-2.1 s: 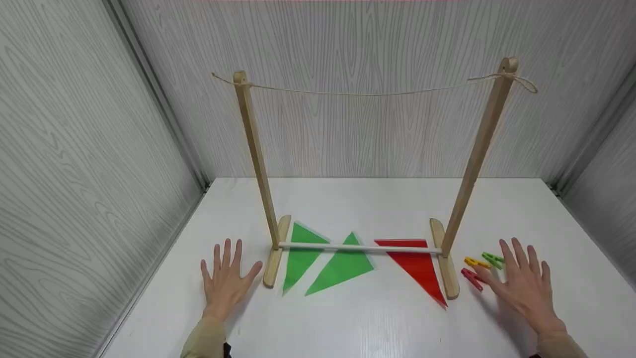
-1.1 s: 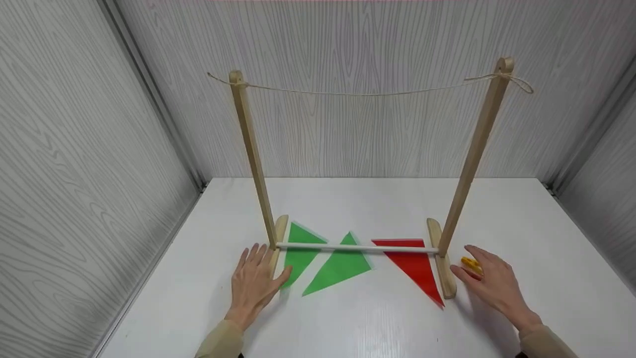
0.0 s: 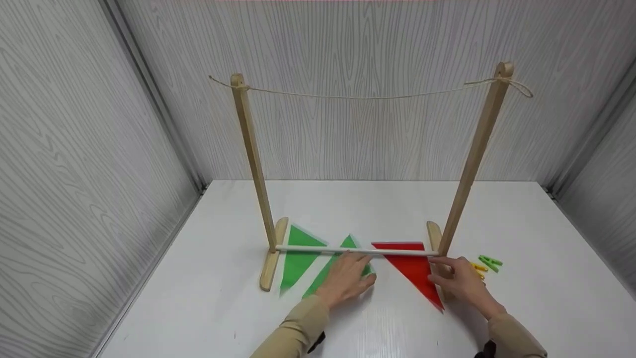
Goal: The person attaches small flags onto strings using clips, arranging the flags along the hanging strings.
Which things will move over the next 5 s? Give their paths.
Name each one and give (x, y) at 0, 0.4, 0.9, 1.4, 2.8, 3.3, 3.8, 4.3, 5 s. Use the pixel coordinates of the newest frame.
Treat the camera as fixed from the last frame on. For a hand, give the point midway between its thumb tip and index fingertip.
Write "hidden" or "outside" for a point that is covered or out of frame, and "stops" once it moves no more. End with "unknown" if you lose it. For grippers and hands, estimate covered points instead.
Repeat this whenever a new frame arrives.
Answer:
red triangular flag: (412, 266) (412, 266) (412, 266) (413, 265) (415, 273) (415, 273) (415, 273) (415, 274) (417, 283)
left hand: (367, 260) (380, 266) (387, 269) (392, 271) (388, 272) (373, 263) (371, 263) (378, 259) (385, 257)

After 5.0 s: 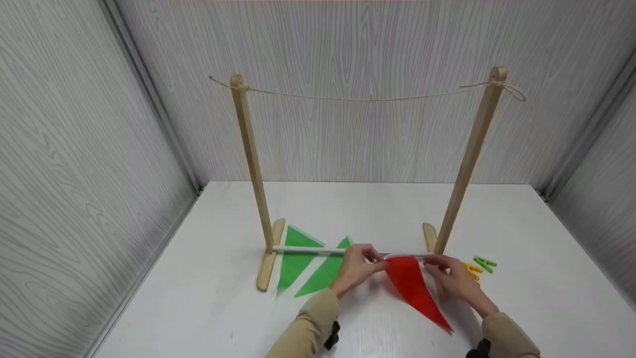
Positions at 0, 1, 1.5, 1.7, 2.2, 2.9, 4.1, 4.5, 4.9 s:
left hand: (381, 257) (384, 256) (382, 256) (381, 252) (381, 252) stops
right hand: (419, 259) (419, 248) (420, 245) (422, 243) (424, 244) (480, 243) (484, 261) (483, 255) (478, 254)

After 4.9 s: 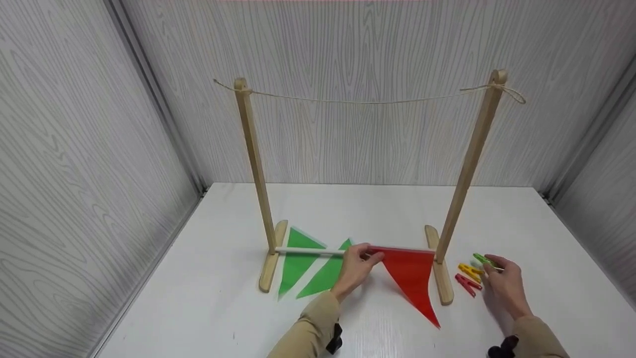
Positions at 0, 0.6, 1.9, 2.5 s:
red triangular flag: (413, 275) (413, 276) (415, 258) (419, 238)
green plastic clothespin: (484, 261) (476, 255) (470, 217) (471, 194)
left hand: (380, 249) (379, 250) (382, 234) (382, 216)
right hand: (481, 256) (472, 251) (472, 212) (476, 186)

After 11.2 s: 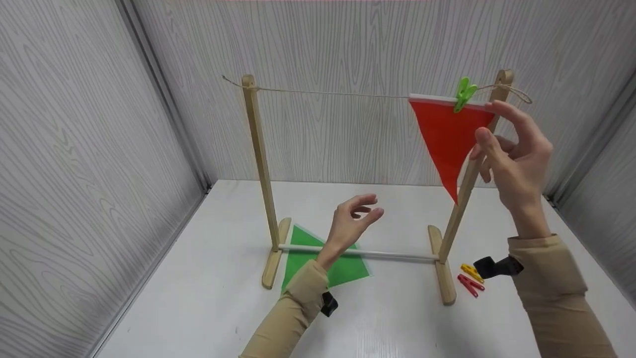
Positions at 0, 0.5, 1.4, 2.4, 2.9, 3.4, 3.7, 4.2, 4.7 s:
green triangular flag: (344, 268) (344, 268) (347, 269) (348, 271) (354, 272) (358, 274) stops
left hand: (374, 200) (356, 237) (348, 259) (348, 260) (349, 262) (352, 265) stops
right hand: (476, 118) (444, 186) (396, 245) (382, 255) (379, 259) stops

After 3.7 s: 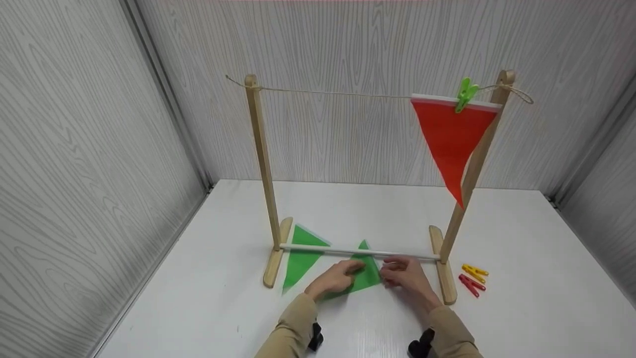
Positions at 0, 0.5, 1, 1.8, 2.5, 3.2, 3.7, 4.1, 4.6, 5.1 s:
green triangular flag: (361, 275) (362, 277) (361, 277) (366, 279) (391, 276) (388, 277) (385, 273) (384, 271) (379, 262) (373, 258)
left hand: (354, 266) (354, 267) (354, 267) (355, 264) (354, 255) (358, 264) (355, 260) (353, 256) (347, 244) (342, 243)
right hand: (378, 260) (375, 262) (378, 262) (384, 259) (394, 243) (387, 245) (390, 240) (391, 240) (392, 241) (413, 243)

